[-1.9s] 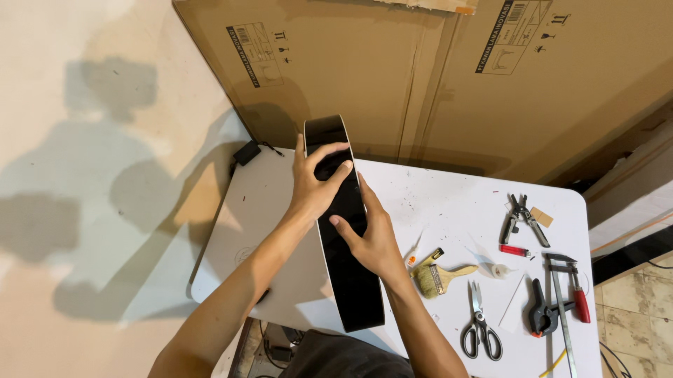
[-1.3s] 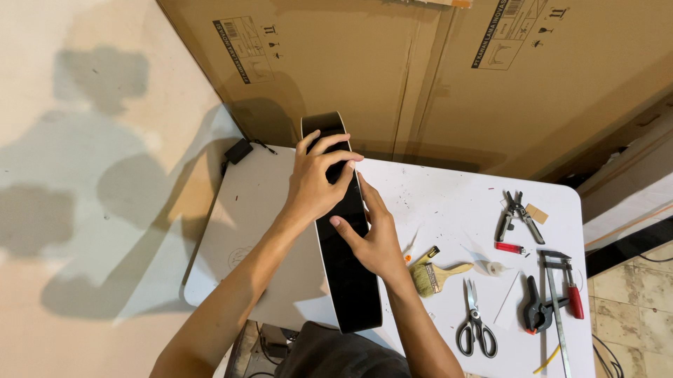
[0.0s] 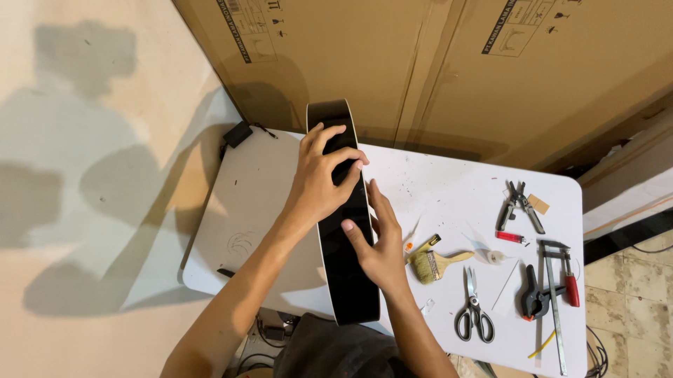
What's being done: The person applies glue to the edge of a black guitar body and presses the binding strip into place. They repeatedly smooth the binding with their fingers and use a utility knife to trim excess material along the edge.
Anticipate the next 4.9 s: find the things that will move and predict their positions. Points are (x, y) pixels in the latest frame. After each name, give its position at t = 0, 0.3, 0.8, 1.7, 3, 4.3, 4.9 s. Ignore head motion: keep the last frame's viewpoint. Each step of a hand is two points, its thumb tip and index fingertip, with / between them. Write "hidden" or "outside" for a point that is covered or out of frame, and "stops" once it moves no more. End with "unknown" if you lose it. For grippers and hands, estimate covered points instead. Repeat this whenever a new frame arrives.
left hand: (359, 167)/(362, 165) (362, 167)/(365, 165) (355, 162)/(359, 159) (353, 164)/(358, 162) (356, 161)/(362, 159) (357, 157)/(324, 129) (353, 158)/(319, 125)
right hand: (342, 226)/(374, 181) (346, 226)/(373, 183) (435, 254)/(437, 246) (432, 245)/(435, 239) (362, 229)/(366, 190) (363, 229)/(365, 196) (361, 228)/(364, 185)

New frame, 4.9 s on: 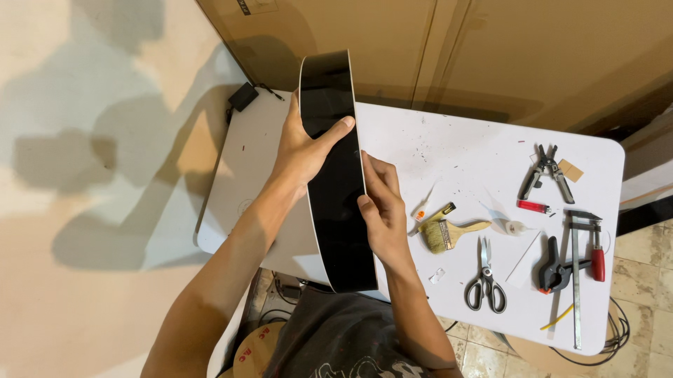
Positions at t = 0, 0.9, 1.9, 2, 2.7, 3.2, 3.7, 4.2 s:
left hand: (353, 119)/(316, 81) (352, 127)/(317, 87) (360, 122)/(313, 79) (360, 124)/(315, 81) (357, 179)/(357, 144) (345, 199)/(331, 167) (323, 147)/(319, 125) (322, 143)/(318, 122)
right hand: (362, 197)/(366, 150) (361, 182)/(361, 135) (331, 203)/(372, 141) (333, 204)/(375, 143) (347, 200)/(363, 142) (371, 205)/(365, 152) (371, 240)/(363, 208) (363, 262)/(365, 221)

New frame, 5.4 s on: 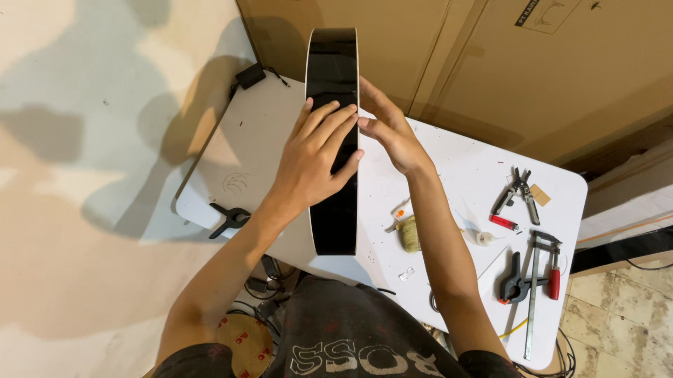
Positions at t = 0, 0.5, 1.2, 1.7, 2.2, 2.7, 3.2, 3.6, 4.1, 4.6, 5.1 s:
black guitar body: (333, 143) (338, 133) (344, 131) (343, 128) (346, 125) (342, 127) (342, 121) (340, 122) (341, 125) (341, 128) (341, 131)
left hand: (359, 142)/(358, 118) (356, 177)/(363, 113) (404, 179)/(371, 117) (374, 178)/(369, 118) (354, 170)/(360, 110) (357, 165)/(362, 111) (362, 157)/(364, 104) (360, 160)/(362, 106) (356, 173)/(360, 112) (359, 173)/(361, 113) (362, 170)/(365, 109)
right hand: (355, 121)/(356, 74) (365, 117)/(359, 72) (398, 106)/(356, 81) (419, 107)/(363, 82) (370, 82)/(371, 59) (357, 52)/(356, 14) (354, 51)/(337, 41) (346, 65)/(341, 46) (343, 69)/(343, 50) (343, 70)/(355, 29) (365, 64)/(354, 29)

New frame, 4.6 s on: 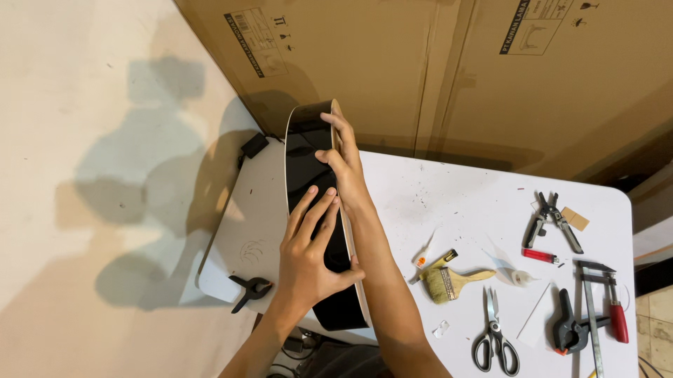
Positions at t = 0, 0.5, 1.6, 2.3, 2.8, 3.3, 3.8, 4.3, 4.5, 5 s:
black guitar body: (325, 215) (326, 218) (322, 213) (323, 214) (316, 219) (315, 214) (316, 221) (315, 226) (315, 224) (311, 221)
glue bottle with orange label: (420, 258) (420, 258) (420, 258) (420, 258) (420, 258) (420, 258) (420, 258) (420, 257) (419, 253) (461, 231)
left hand: (350, 258)/(339, 202) (353, 256)/(341, 199) (354, 256)/(341, 198) (357, 256)/(345, 200) (341, 243)/(335, 193) (343, 237)/(337, 191) (339, 237)/(333, 194) (345, 244)/(336, 198) stops
right hand: (320, 156)/(325, 117) (339, 148)/(324, 117) (330, 153)/(328, 149) (334, 153)/(330, 156) (338, 150)/(329, 149) (418, 224)/(408, 216) (474, 305)/(469, 301) (414, 260)/(424, 255) (411, 257)/(421, 247) (470, 225)/(475, 216)

